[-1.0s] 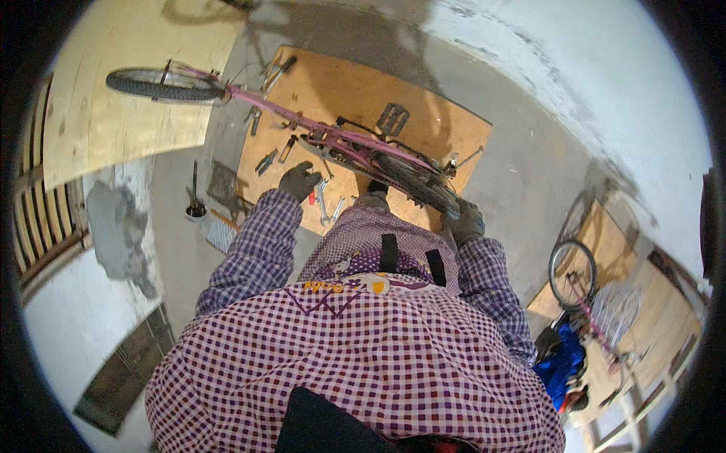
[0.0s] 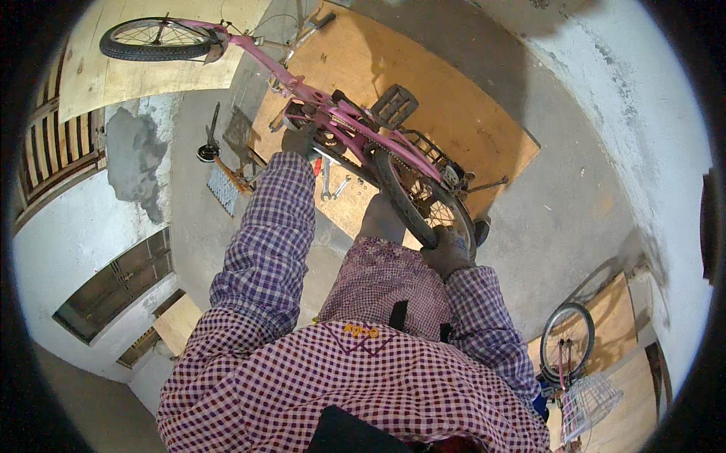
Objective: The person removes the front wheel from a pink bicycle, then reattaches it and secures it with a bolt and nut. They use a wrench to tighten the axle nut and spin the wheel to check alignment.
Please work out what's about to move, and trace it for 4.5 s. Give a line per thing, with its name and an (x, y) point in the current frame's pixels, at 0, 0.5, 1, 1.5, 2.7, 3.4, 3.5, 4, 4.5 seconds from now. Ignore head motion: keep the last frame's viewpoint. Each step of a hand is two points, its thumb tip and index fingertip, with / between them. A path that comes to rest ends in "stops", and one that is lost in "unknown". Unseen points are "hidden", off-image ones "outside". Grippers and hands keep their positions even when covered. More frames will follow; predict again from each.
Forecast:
pink bicycle without a basket: (327, 106) (295, 97) (302, 101) (329, 119) (361, 140) (375, 138) (381, 140) (354, 137) (364, 151)
left hand: (307, 125)/(305, 128) (293, 125)/(289, 134) (304, 132)/(298, 140) (332, 151)/(328, 158) (365, 171)/(363, 168) (389, 183)/(371, 189) (397, 186)/(379, 190) (370, 178)/(355, 179) (368, 211)/(360, 207)
right hand: (425, 251)/(434, 236) (426, 257)/(430, 244) (428, 268)/(434, 251) (450, 266)/(453, 252) (472, 279)/(477, 266) (466, 288)/(473, 279) (475, 290)/(480, 280) (470, 281)/(474, 267) (464, 317)/(478, 303)

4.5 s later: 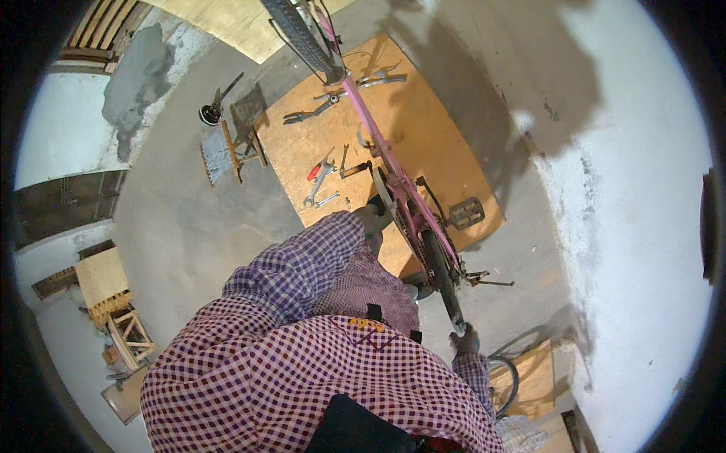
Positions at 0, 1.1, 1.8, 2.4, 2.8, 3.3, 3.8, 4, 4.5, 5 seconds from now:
pink bicycle without a basket: (391, 165) (480, 132) (480, 132) (480, 132) (133, 140) (176, 130) (188, 129) (194, 121) (194, 125) (193, 138)
left hand: (385, 220)/(376, 216) (256, 246)/(260, 248) (169, 191)/(173, 193) (170, 181)/(175, 183) (166, 181)/(170, 183) (170, 182)/(171, 185) (169, 184)/(173, 186) (174, 192)/(177, 193) (162, 175)/(166, 174) (163, 185)/(168, 185)
right hand: (451, 335)/(465, 325) (396, 348)/(409, 340) (206, 183)/(217, 179) (132, 89)/(134, 75) (115, 94)/(120, 77) (168, 82)/(173, 71) (184, 73)/(188, 55) (188, 67)/(195, 51) (188, 66)/(193, 50) (192, 77)/(198, 62)

